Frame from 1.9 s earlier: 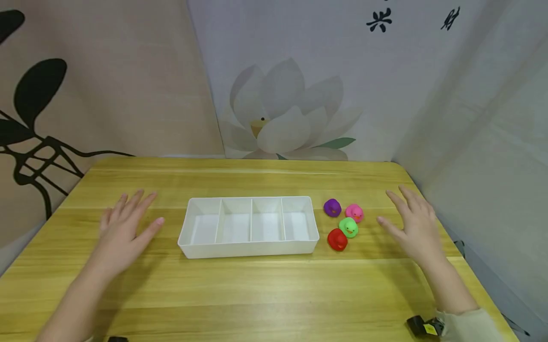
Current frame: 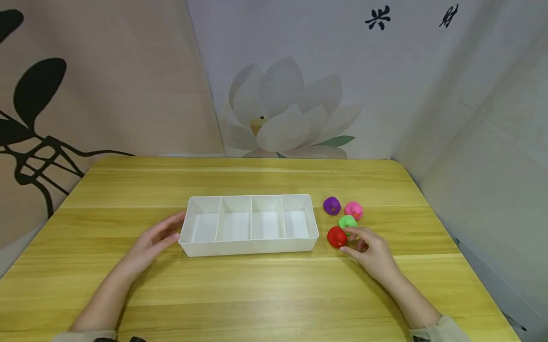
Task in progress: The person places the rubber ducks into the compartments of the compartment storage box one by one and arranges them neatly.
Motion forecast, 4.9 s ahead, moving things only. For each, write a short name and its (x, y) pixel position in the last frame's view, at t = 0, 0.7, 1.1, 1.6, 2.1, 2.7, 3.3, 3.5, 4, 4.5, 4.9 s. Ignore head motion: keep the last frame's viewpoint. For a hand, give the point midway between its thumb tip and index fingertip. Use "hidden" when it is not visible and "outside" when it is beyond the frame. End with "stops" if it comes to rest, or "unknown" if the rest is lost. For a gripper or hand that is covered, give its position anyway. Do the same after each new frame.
red rubber duck: (337, 237) (337, 238) (335, 238) (336, 233) (333, 226) (319, 218) (296, 211) (286, 210) (258, 207) (234, 207) (220, 208)
right hand: (336, 240) (335, 241) (334, 241) (335, 237) (333, 232) (317, 223) (294, 217) (283, 215) (256, 212) (231, 211) (217, 211)

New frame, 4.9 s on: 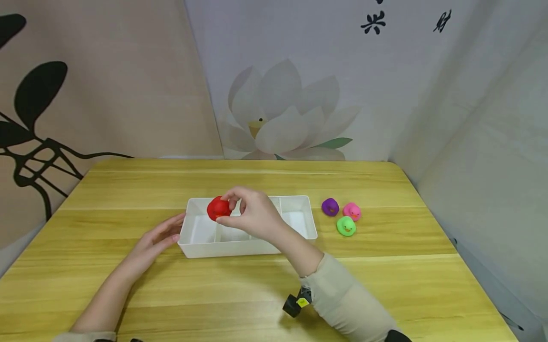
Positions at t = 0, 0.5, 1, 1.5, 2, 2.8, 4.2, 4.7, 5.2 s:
red rubber duck: (219, 209) (208, 209) (202, 208) (203, 217) (202, 221) (203, 224) stops
right hand: (215, 212) (205, 210) (198, 210) (198, 217) (196, 221) (196, 224) (197, 227) (195, 221) (204, 214)

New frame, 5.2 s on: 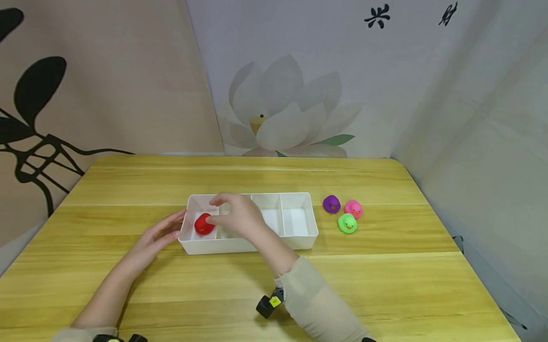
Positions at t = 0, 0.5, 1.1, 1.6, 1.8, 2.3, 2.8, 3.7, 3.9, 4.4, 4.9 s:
green rubber duck: (348, 223) (348, 223) (348, 223) (348, 223) (348, 223) (348, 223) (348, 223) (348, 221) (347, 219) (330, 214) (301, 208)
right hand: (204, 211) (225, 210) (268, 213) (307, 218) (322, 219) (340, 221) (344, 223) (343, 221) (340, 219) (324, 216) (294, 212)

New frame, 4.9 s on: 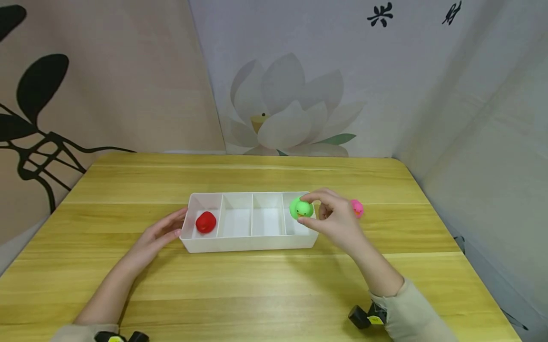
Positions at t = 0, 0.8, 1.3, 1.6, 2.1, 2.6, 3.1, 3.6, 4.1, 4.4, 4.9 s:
green rubber duck: (301, 208) (257, 208) (241, 209) (238, 211) (239, 214) (238, 219) stops
right hand: (294, 211) (249, 209) (233, 210) (229, 212) (230, 213) (229, 217) (230, 221) (230, 221) (236, 207) (248, 204) (287, 199)

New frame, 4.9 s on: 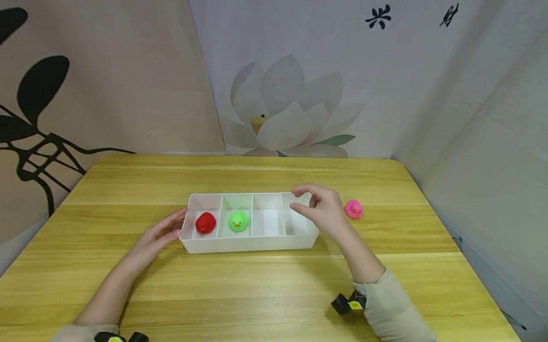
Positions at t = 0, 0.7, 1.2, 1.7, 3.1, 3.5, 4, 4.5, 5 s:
pink rubber duck: (354, 210) (354, 210) (354, 210) (354, 210) (354, 211) (353, 204) (330, 197) (297, 200) (272, 206)
right hand: (286, 199) (338, 201) (351, 201) (352, 207) (352, 209) (351, 203) (329, 198) (295, 202) (270, 207)

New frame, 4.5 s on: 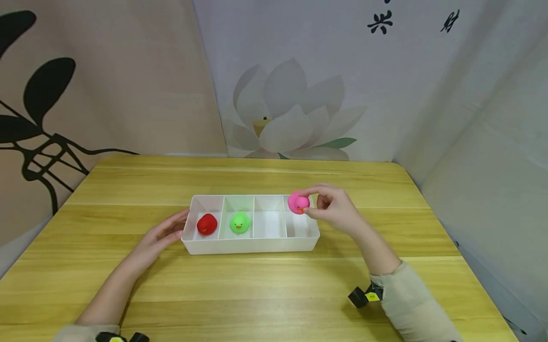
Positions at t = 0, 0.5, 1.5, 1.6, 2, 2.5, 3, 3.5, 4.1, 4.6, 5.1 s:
pink rubber duck: (299, 202) (274, 208) (269, 221) stops
right hand: (297, 204) (271, 208) (263, 219) (263, 220) (264, 222) (275, 205) (312, 194) (328, 199) (328, 202) (328, 200) (322, 198)

